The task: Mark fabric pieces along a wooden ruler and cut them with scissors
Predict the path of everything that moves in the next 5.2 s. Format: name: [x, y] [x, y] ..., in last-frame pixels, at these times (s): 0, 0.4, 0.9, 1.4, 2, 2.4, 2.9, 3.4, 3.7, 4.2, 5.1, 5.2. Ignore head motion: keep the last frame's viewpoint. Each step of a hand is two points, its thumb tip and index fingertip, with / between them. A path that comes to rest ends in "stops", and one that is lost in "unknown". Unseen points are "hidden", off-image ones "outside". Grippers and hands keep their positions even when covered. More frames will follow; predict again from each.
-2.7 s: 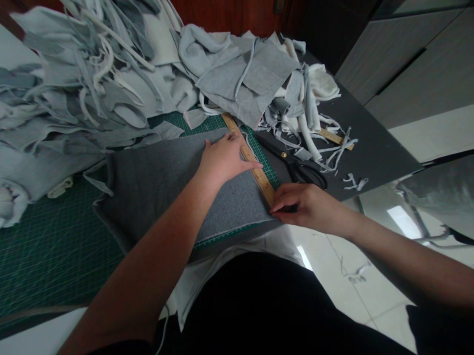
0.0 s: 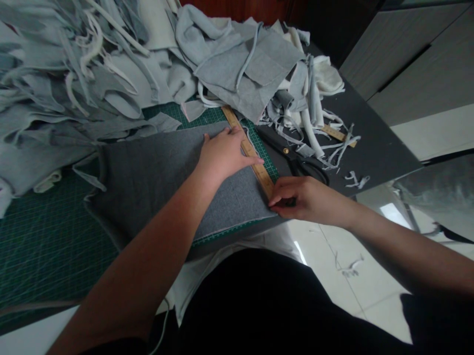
right hand: [273, 211]/[271, 212] [278, 217]/[274, 217] [281, 219]/[276, 222] [284, 221]/[282, 226] [274, 212]/[267, 211] [269, 207]/[270, 208] [268, 205]/[270, 209] [271, 202]/[269, 207] [270, 204]/[271, 208] [268, 202]/[269, 207] [271, 203]/[267, 206] [270, 200]/[266, 204]

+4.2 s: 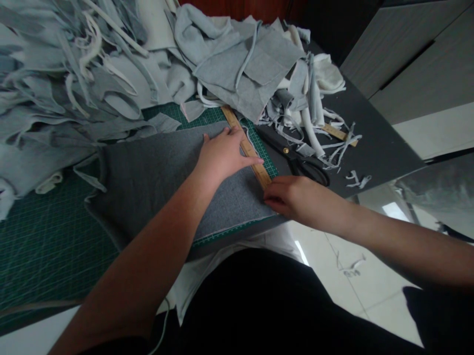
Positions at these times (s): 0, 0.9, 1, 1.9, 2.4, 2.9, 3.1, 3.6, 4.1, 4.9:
wooden ruler: [252, 156] [252, 156] [251, 156] [251, 156] [251, 156] [251, 156] [251, 157] [251, 156] [250, 157] [211, 165]
left hand: [261, 161]/[246, 133] [261, 161]/[246, 132] [261, 161]/[246, 132] [261, 161]/[246, 132] [261, 161]/[247, 132] [261, 161]/[247, 133] [261, 161]/[247, 133] [260, 161]/[247, 133] [240, 153]/[252, 143] unknown
right hand: [268, 202]/[269, 207] [271, 203]/[267, 206] [270, 200]/[266, 204] [268, 202]/[265, 206] [267, 198]/[262, 201] [272, 209]/[267, 213] [274, 211]/[268, 213] [276, 221]/[273, 220] [281, 216]/[279, 216] [272, 195]/[268, 196]

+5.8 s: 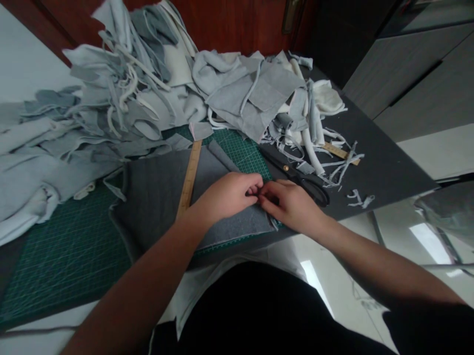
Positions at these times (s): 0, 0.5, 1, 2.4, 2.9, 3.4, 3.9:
dark gray fabric piece: [190, 200] [186, 197] [189, 202] [188, 205] [187, 204] [186, 204] [179, 200]
left hand: [255, 199]/[259, 197] [253, 190]/[255, 187] [253, 191]/[252, 182] [252, 194]/[254, 181] [252, 194]/[252, 184] [252, 193]/[253, 183] [248, 186]/[263, 179]
right hand: [260, 199]/[261, 200] [242, 137]/[240, 135] [203, 131]/[201, 132] [185, 126]/[184, 129] [204, 134]/[203, 137] [201, 135]/[199, 134] [303, 197]/[306, 193]

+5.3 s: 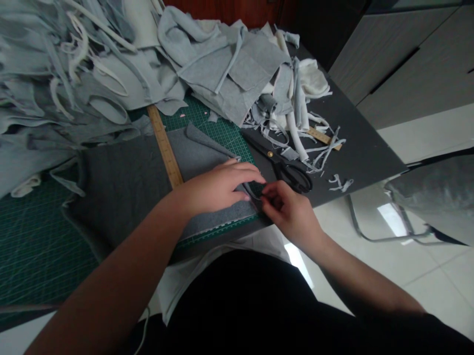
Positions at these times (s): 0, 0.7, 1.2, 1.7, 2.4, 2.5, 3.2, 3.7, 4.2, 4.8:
black tailor scissors: [277, 161] [277, 161] [279, 162] [285, 196] [302, 281] [299, 279] [282, 269] [280, 267] [279, 261] [277, 259]
left hand: [247, 194]/[262, 189] [260, 195]/[257, 199] [265, 192]/[262, 196] [264, 191]/[263, 194] [266, 187]/[265, 190] [267, 186]/[266, 189] [267, 184]/[265, 187] [266, 185]/[264, 187] [239, 184]/[238, 182] [239, 204]/[241, 203]
right hand: [264, 201]/[263, 197] [281, 199]/[283, 192] [289, 187]/[293, 179] unknown

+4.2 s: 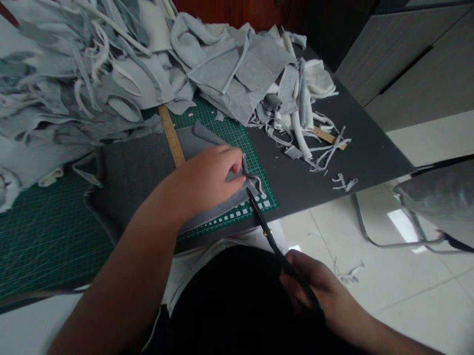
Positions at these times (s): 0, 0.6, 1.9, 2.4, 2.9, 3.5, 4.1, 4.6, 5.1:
black tailor scissors: [278, 252] [276, 251] [280, 245] [280, 243] [278, 242] [271, 234] [269, 232] [268, 230] [263, 224]
left hand: [242, 179]/[241, 177] [242, 199]/[244, 198] [250, 204]/[252, 210] [244, 205]/[249, 211] [246, 205]/[250, 212] [245, 206]/[252, 208] [244, 206]/[249, 205] [242, 207]/[244, 206] [241, 207]/[244, 209]
right hand: [274, 279]/[288, 283] [268, 276]/[284, 278] [272, 276]/[286, 276] [272, 274]/[287, 274] [270, 271]/[284, 272] [263, 261]/[279, 260] [260, 256]/[274, 258] [259, 257]/[274, 255] [259, 249]/[268, 247]

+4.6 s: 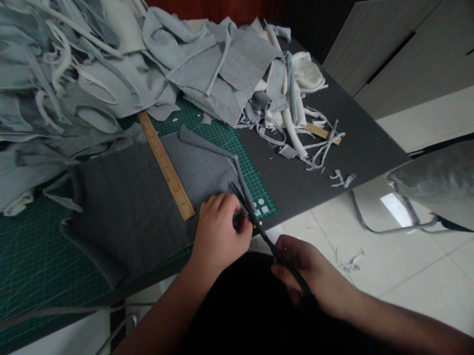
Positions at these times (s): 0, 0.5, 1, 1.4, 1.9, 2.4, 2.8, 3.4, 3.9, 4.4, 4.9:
black tailor scissors: [270, 243] [265, 236] [261, 230] [259, 228] [258, 223] [265, 225] [263, 228] [262, 221] [259, 215] [257, 212] [253, 205]
left hand: [239, 217]/[241, 216] [239, 217]/[242, 220] [238, 217]/[240, 221] [235, 216]/[237, 204] [229, 213]/[235, 193] [231, 210]/[241, 200] [236, 207]/[242, 200] [235, 208]/[243, 202] [235, 209]/[243, 203] stops
right hand: [263, 273]/[278, 267] [262, 263]/[271, 259] [260, 258]/[268, 252] [256, 257]/[266, 250] [256, 249]/[265, 242] [264, 258]/[270, 250] [263, 257]/[269, 251] [261, 250]/[269, 242] [258, 242]/[266, 237] [256, 238]/[263, 232] [254, 230]/[262, 226]

